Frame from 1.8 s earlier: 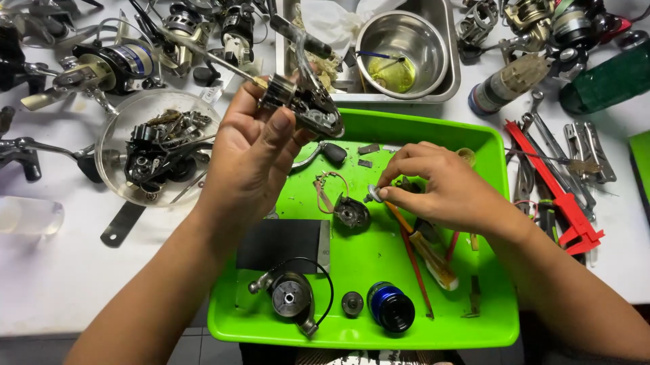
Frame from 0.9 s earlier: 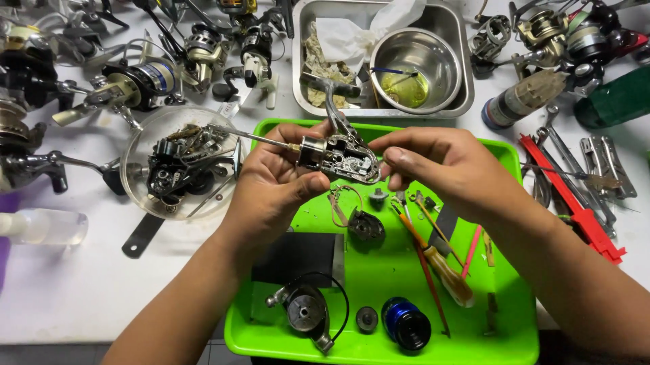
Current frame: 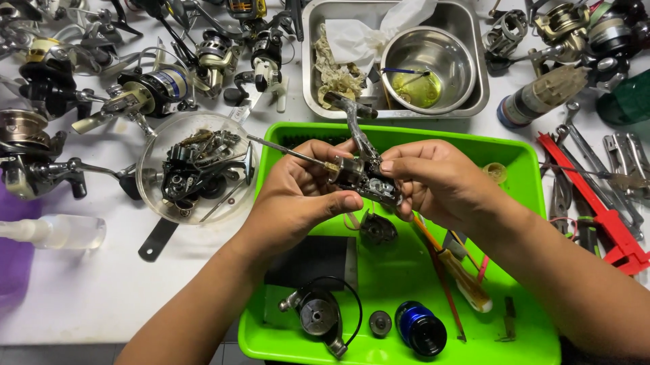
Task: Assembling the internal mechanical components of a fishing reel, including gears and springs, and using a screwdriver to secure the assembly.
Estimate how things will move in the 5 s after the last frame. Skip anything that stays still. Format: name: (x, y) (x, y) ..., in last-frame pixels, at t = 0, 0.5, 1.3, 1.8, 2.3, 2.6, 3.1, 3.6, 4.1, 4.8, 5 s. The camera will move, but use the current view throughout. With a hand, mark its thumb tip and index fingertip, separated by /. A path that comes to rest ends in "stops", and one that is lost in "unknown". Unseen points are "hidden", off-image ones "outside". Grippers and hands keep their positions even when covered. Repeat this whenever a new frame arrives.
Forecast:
open fishing reel body with shaft: (366, 177) (366, 174) (364, 173) (331, 149) (318, 146) (317, 146) (315, 144) (314, 143) (312, 144) (300, 143) (295, 143)
tan rubber band: (353, 221) (353, 221) (353, 221) (353, 221) (353, 221) (343, 209) (365, 198) (416, 279) stops
blue and black reel spool: (420, 327) (420, 327) (420, 327) (420, 327) (420, 327) (420, 327) (420, 327) (420, 327) (420, 327) (475, 267) (484, 272)
left hand: (357, 202)/(342, 166) (357, 198)/(342, 161) (350, 195)/(335, 161) (311, 171)/(298, 138) (298, 174)/(289, 138) (300, 173)/(288, 136) (299, 170)/(287, 135) (293, 168)/(282, 134) (292, 165)/(285, 128) (279, 167)/(271, 123) (277, 167)/(266, 117)
right hand: (380, 167)/(382, 176) (379, 166)/(376, 173) (388, 167)/(371, 175) (395, 149)/(384, 142) (363, 193)/(374, 185) (358, 195)/(369, 190) (385, 193)/(391, 191) (426, 260)/(431, 253) (393, 274)/(388, 261) (480, 284)/(464, 244) (487, 289)/(474, 249)

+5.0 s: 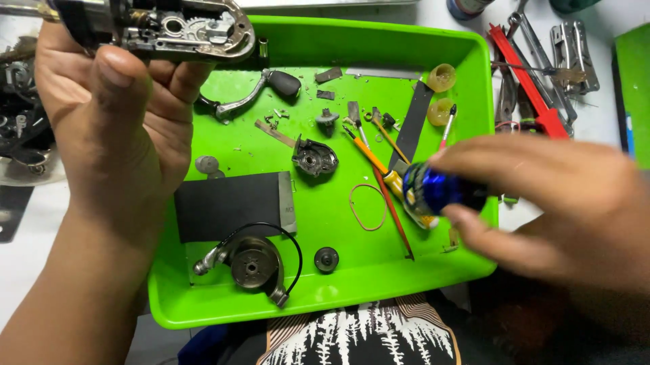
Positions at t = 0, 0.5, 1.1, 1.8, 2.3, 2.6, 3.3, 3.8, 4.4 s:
open fishing reel body with shaft: (168, 27) (158, 12) outside outside outside outside outside outside outside
blue and black reel spool: (442, 190) (385, 252) stops
yellow-handled screwdriver: (389, 177) (394, 170) (430, 170) (413, 188) (401, 200) stops
black sandpaper sheet: (236, 207) (236, 207) (236, 207) (226, 215) (238, 139) (278, 70) (206, 194) stops
dark reel side cover: (315, 159) (315, 159) (315, 159) (315, 159) (315, 159) (315, 159) (315, 159) (314, 164) (390, 130)
left hand: (126, 61)/outside (109, 36)/outside outside (162, 12)/outside outside outside (29, 11)/outside (90, 32)/outside (97, 26)/outside
right hand: (450, 209)/(436, 164) (402, 207)/(400, 177) (450, 208)/(440, 158) (291, 209)/(281, 202) (323, 98)/(319, 107) (352, 49)/(357, 66) (284, 152)/(257, 137) (316, 193)/(327, 145) (386, 166)/(397, 111)

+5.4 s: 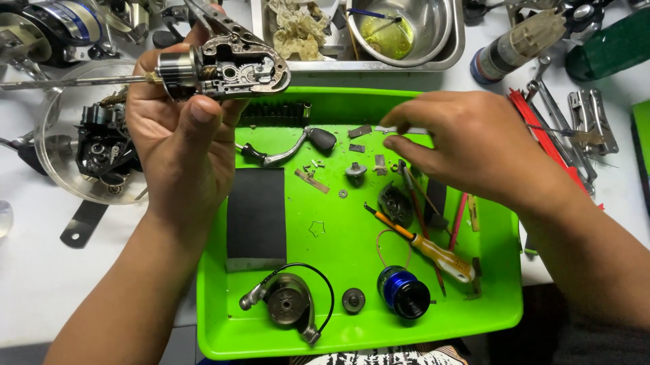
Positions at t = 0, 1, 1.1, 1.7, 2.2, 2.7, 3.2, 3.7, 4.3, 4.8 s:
open fishing reel body with shaft: (227, 69) (231, 72) (231, 73) (299, 117) (302, 117) (323, 133) (348, 152) (353, 167) (336, 181) (331, 169)
metal crank handle with black knob: (295, 147) (270, 139) (271, 137) hidden hidden hidden (294, 114) stops
left hand: (207, 105)/(183, 55) (208, 112)/(183, 62) (208, 110)/(185, 59) (289, 161)/(254, 104) (300, 152)/(263, 112) (310, 176)/(289, 119) (335, 201)/(319, 148) (304, 145)/(332, 104) (331, 182)/(359, 165) (324, 160)/(337, 162)
right hand: (387, 140)/(389, 127) (297, 118)/(289, 79) (305, 115)/(306, 80) (401, 146)/(407, 132) (373, 136)/(372, 123) (382, 140)/(358, 119) (383, 149)/(365, 137) (387, 157)/(373, 146) (370, 172)/(357, 166) (368, 158)/(353, 124)

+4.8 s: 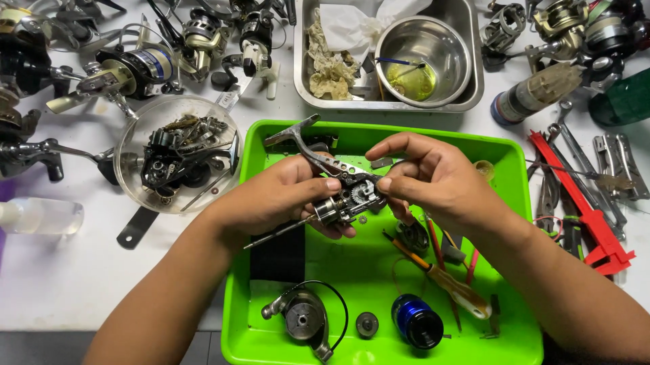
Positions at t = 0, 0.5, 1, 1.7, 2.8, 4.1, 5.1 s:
open fishing reel body with shaft: (348, 195) (346, 189) (345, 187) (349, 181) (335, 179) (309, 183) (313, 206)
yellow-handled screwdriver: (437, 274) (437, 274) (437, 274) (437, 274) (437, 274) (415, 209) (443, 215)
left hand: (342, 186)/(354, 188) (339, 179)/(363, 198) (338, 175)/(357, 201) (342, 185)/(366, 157) (338, 183)/(369, 152) (335, 181)/(354, 147) (350, 193)/(360, 187)
right hand: (383, 186)/(371, 155) (377, 177)/(368, 151) (376, 176)/(367, 150) (382, 170)/(375, 140) (401, 191)/(401, 168) (431, 230)/(421, 201) (461, 234)/(449, 209)

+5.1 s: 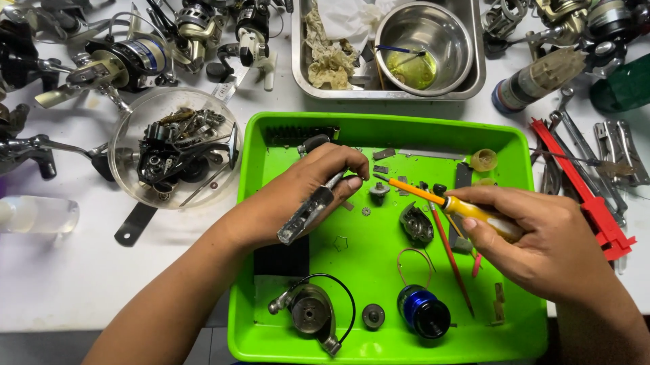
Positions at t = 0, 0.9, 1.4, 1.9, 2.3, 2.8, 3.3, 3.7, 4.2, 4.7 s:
open fishing reel body with shaft: (319, 199) (319, 184) (321, 184) (324, 187) (316, 183) (315, 177) (313, 176) (313, 174) stops
yellow-handled screwdriver: (450, 205) (416, 209) (412, 207) (408, 209) (407, 207) (403, 203) (403, 201) stops
left hand: (356, 184)/(366, 178) (349, 182)/(366, 134) (346, 179)/(362, 130) (341, 176)/(350, 120) (342, 172)/(345, 111) (339, 173)/(334, 113) (336, 173)/(335, 111) (334, 172)/(331, 113) (337, 170)/(335, 116) (337, 169)/(336, 119)
right hand: (468, 224)/(455, 199) (430, 231)/(421, 198) (425, 229)/(414, 202) (420, 212)/(400, 219) (404, 223)/(414, 186) (408, 220)/(417, 194) (411, 217)/(412, 191) (407, 218)/(412, 185) (407, 214)/(405, 191) (415, 207)/(408, 197)

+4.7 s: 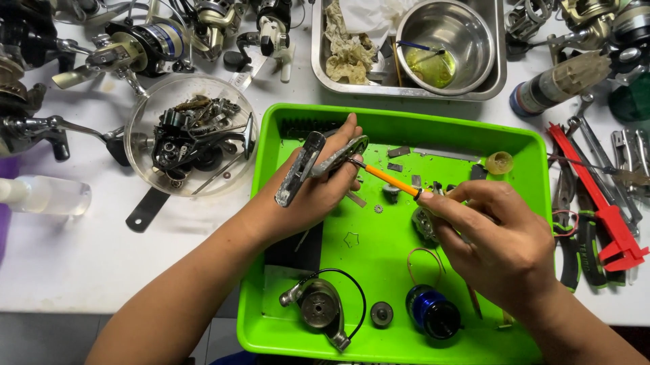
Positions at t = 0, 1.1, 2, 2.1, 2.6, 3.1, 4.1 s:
open fishing reel body with shaft: (329, 164) (330, 169) (331, 172) (330, 172) (331, 171) (332, 174) (342, 190)
yellow-handled screwdriver: (420, 195) (424, 194) (422, 197) (422, 198) (425, 195) (422, 196) (421, 211)
left hand: (356, 165)/(356, 114) (357, 168)/(361, 117) (358, 170)/(361, 115) (358, 169)/(361, 117) (355, 171)/(361, 116) (355, 171)/(359, 114) (355, 174)/(366, 123)
right hand: (433, 206)/(428, 196) (429, 208)/(432, 187) (427, 214)/(429, 195) (414, 226)/(429, 180) (427, 208)/(435, 193) (415, 217)/(431, 179) (420, 226)/(410, 207)

